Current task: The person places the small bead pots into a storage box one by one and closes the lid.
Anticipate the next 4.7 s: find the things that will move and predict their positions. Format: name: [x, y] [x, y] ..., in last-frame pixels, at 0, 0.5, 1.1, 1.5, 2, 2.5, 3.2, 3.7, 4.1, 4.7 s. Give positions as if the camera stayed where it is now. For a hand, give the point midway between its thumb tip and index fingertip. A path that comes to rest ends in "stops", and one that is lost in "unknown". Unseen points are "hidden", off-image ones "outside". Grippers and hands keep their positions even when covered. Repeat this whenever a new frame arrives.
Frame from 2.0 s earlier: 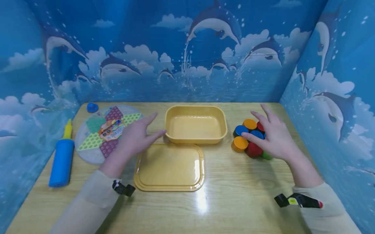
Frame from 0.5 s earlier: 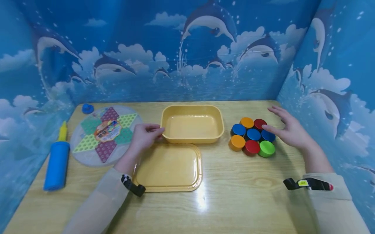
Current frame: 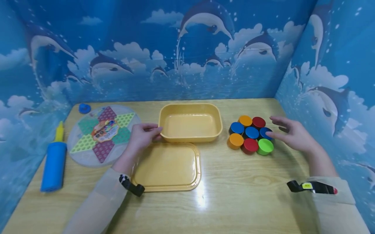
green bead pot: [265, 147] [265, 147] [265, 147] [265, 147] [269, 146] [263, 133] [235, 118] [214, 110] [204, 106] [187, 105]
right hand: [268, 125] [274, 137] [266, 147] [265, 147] [270, 146] [261, 131] [235, 118] [213, 110] [202, 106] [184, 106]

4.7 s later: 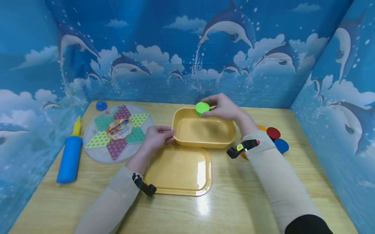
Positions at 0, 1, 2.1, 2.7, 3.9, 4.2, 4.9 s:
green bead pot: [203, 109] [184, 122] stops
right hand: [200, 110] [182, 121] [198, 120] [220, 120] [260, 137] [263, 147] [265, 156]

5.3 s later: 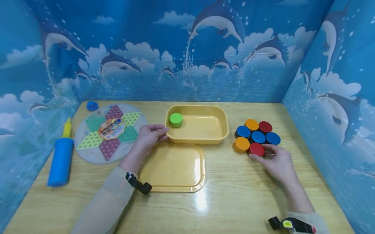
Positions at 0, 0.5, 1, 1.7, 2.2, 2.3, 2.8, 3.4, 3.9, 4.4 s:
red bead pot: [257, 151] [261, 150] [260, 136] [240, 122] [224, 119] [221, 117] [211, 115] [198, 114] [189, 117] [189, 119]
right hand: [256, 149] [261, 148] [259, 135] [238, 122] [222, 117] [219, 116] [208, 114] [194, 115] [187, 118] [185, 121]

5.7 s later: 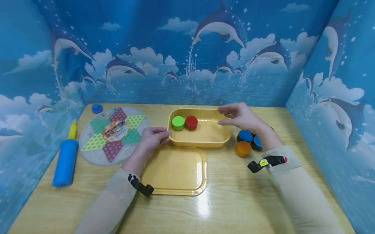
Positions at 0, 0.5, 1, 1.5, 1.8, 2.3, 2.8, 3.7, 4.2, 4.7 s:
blue bead pot: [274, 144] [274, 144] [274, 144] [274, 144] [274, 144] [276, 144] [276, 143] [284, 136] [272, 123] [248, 113]
right hand: [218, 115] [237, 118] [256, 123] [272, 130] [275, 135] [274, 141] [272, 141] [282, 134] [268, 121] [246, 112]

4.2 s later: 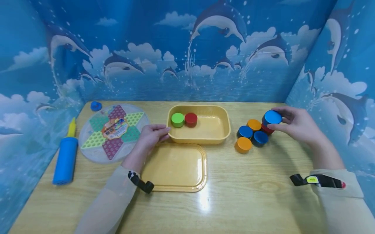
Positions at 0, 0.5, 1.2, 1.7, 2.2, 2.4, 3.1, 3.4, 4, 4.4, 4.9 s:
blue bead pot: [272, 119] [248, 109] [220, 111] [206, 116] [203, 119] stops
right hand: [268, 117] [245, 108] [217, 109] [203, 115] [200, 119] [200, 119] [211, 116] [222, 118] [247, 123] [259, 129] [262, 138]

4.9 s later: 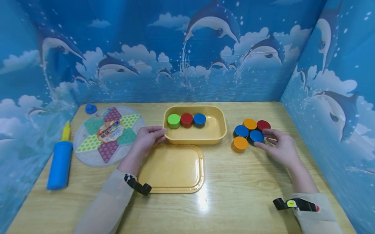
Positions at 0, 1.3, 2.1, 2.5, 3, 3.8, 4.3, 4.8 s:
blue bead pot: [255, 137] [260, 135] [240, 122] [226, 116] [214, 113] [211, 116] stops
right hand: [258, 137] [259, 134] [240, 122] [226, 115] [214, 114] [210, 118] stops

